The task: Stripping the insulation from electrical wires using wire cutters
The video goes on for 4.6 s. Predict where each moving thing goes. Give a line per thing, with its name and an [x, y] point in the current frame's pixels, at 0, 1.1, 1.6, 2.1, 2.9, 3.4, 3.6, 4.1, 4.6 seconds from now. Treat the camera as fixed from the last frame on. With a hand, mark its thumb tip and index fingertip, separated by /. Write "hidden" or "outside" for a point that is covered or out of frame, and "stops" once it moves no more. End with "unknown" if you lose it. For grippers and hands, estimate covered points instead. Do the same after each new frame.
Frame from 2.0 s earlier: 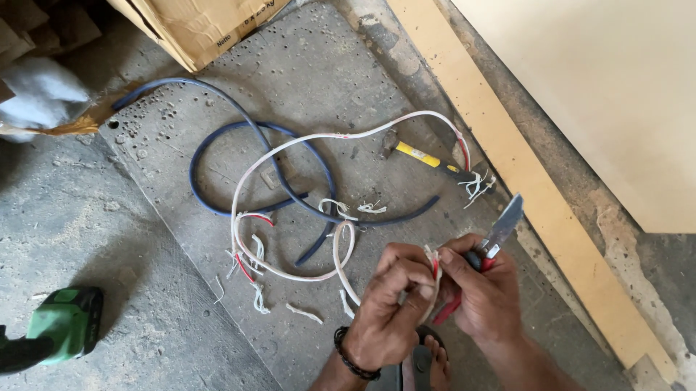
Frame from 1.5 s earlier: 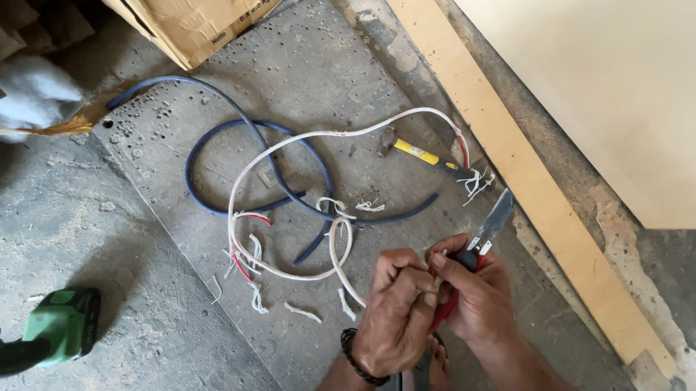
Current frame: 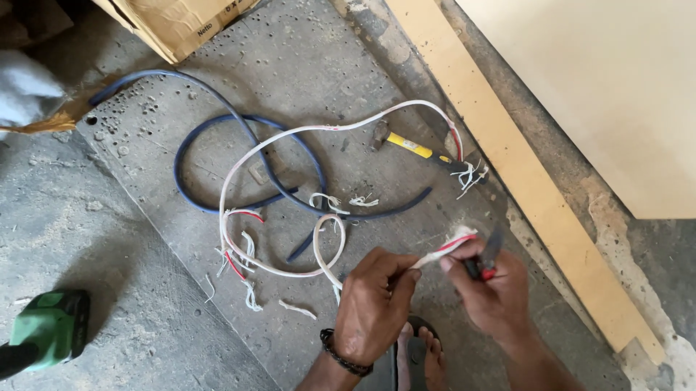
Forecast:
red-handled utility knife: [482, 267] [467, 278] [488, 256] [489, 252] [453, 267] [433, 286] [431, 294] [463, 262] [481, 241]
left hand: [412, 276]/[417, 265] [420, 278]/[422, 272] [418, 286]/[424, 254] [418, 278]/[423, 262] [395, 239]/[411, 243] [395, 240]/[408, 249] [392, 239]/[404, 247] [397, 235]/[419, 246] [408, 254]/[412, 264]
right hand: [443, 268]/[446, 270] [432, 282]/[435, 282] [458, 263]/[461, 247] [457, 259]/[451, 247] [423, 268]/[421, 263] [402, 286]/[421, 296] [404, 293]/[418, 301] [432, 261]/[430, 269] [455, 236]/[455, 237]

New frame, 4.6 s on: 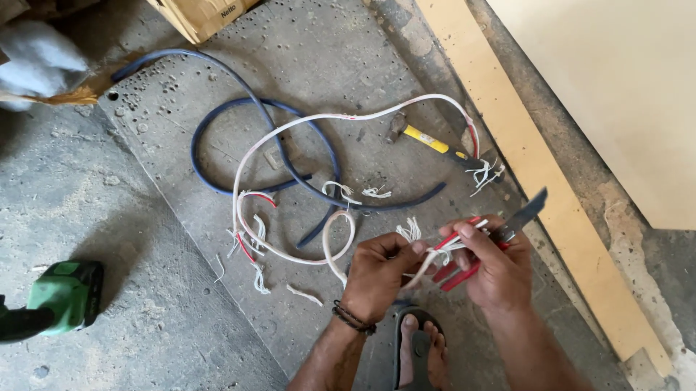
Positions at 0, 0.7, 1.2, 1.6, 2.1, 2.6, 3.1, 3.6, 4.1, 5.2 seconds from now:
red-handled utility knife: [495, 239] [503, 239] [505, 252] [548, 232] [464, 263] [448, 277] [444, 258] [449, 253] [485, 276] [488, 256]
left hand: [419, 248]/[422, 259] [429, 281]/[403, 231] [415, 271]/[409, 242] [414, 275]/[416, 251] [423, 274]/[419, 249] [421, 270]/[420, 251] [426, 268]/[423, 244] [429, 264]/[420, 238] [427, 266]/[429, 253] [430, 262]/[434, 262]
right hand: [468, 232]/[469, 233] [484, 233]/[478, 221] [472, 250]/[470, 251] [516, 219]/[514, 223] [464, 276]/[461, 234] [442, 292]/[439, 239] [438, 271]/[441, 230] [440, 261]/[458, 211] [445, 269]/[466, 230] [464, 252]/[458, 259]

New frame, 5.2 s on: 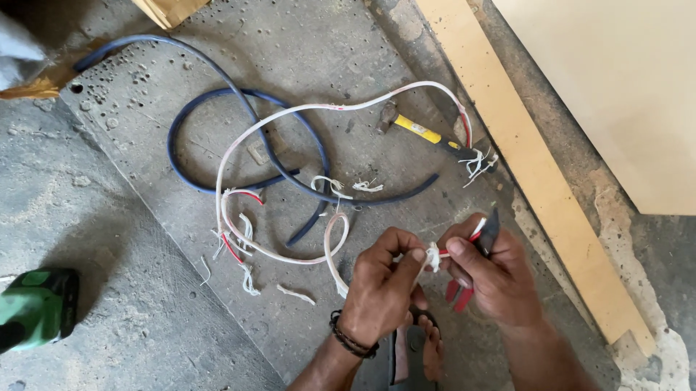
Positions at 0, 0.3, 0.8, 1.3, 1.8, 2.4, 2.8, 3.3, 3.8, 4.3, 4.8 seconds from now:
red-handled utility knife: [478, 250] [473, 251] [484, 239] [481, 247] [465, 258] [470, 258] [531, 238] [469, 261] [469, 294] [515, 242] [490, 277]
left hand: [419, 257]/[424, 256] [430, 271]/[434, 268] [436, 285]/[441, 280] [419, 278]/[424, 276] [423, 271]/[420, 258] [424, 281]/[427, 261] [415, 284]/[427, 277] [411, 268]/[415, 271] [410, 261]/[419, 255] [425, 300]/[431, 296] [404, 267]/[412, 250]
right hand: [455, 246]/[449, 254] [464, 237]/[459, 241] [461, 224]/[467, 236] [455, 249]/[458, 224] [433, 266]/[434, 268] [445, 268]/[439, 241] [530, 225]/[534, 201] [435, 255]/[438, 257] [448, 281]/[453, 276] [481, 263]/[479, 263] [465, 277]/[468, 278]

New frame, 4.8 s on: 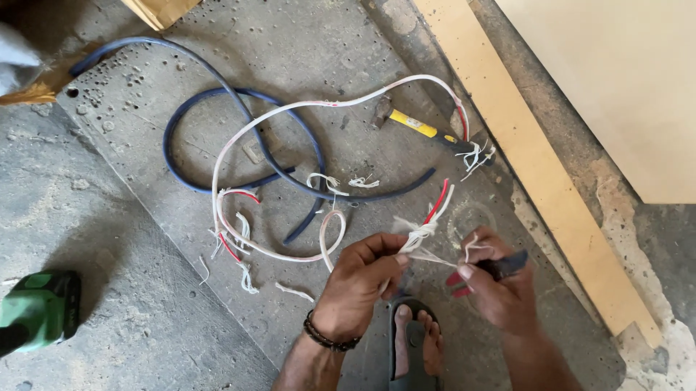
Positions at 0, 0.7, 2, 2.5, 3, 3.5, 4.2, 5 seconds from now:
white electrical cable: [325, 255] [324, 255] [308, 256] [314, 255] [310, 258] [311, 256] [321, 254] [321, 258]
red-handled utility knife: [489, 270] [455, 257] hidden [455, 247] [467, 250] [462, 281] [428, 255] [420, 239]
left hand: [403, 262]/[411, 245] [408, 262]/[415, 250] [377, 255]/[374, 231] [397, 261]/[387, 223] [392, 246]/[392, 239] [387, 232]/[387, 233] [406, 253]/[409, 242] [385, 250]/[395, 243]
right hand: [465, 271]/[468, 273] [448, 236]/[447, 242] [522, 224]/[539, 239] [419, 255]/[417, 219] [440, 254]/[450, 222] [444, 290]/[434, 248] [415, 266]/[426, 250] [407, 249]/[415, 241]

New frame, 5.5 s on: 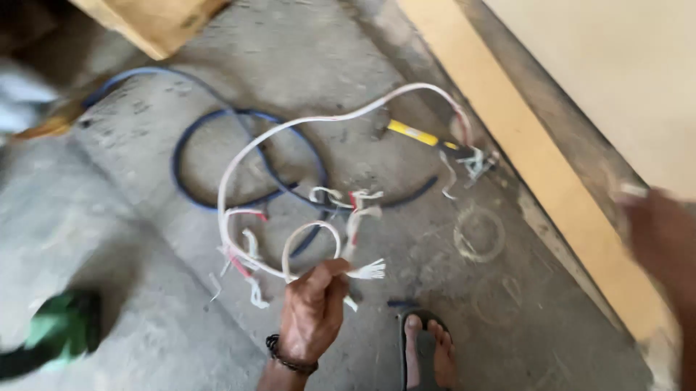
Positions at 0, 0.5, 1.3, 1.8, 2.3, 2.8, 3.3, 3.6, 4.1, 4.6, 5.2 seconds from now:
white electrical cable: [288, 274] [323, 271] [328, 265] [328, 267] [327, 266] [329, 264] [331, 261] [331, 260] [323, 265] [297, 283] [333, 263]
red-handled utility knife: [445, 241] [460, 236] [541, 229] [517, 243] [477, 252] [464, 242] [481, 282] [474, 263] [450, 240] [460, 234] [474, 225]
left hand: [339, 284]/[350, 268] [404, 277]/[394, 237] [397, 259]/[386, 225] [402, 259]/[400, 230] [408, 258]/[414, 240] [423, 263]/[425, 257] [417, 248]/[419, 239] [422, 255]/[422, 248] [399, 251]/[407, 249] [352, 290]/[355, 272] [431, 329]/[439, 319]
right hand: [633, 208]/[636, 216] [430, 244]/[427, 232] [502, 230]/[511, 205] [474, 249]/[492, 195] [450, 260]/[456, 258] [426, 251]/[427, 235] [477, 300]/[473, 263] [465, 267]/[461, 238] [426, 245]/[429, 224] unknown

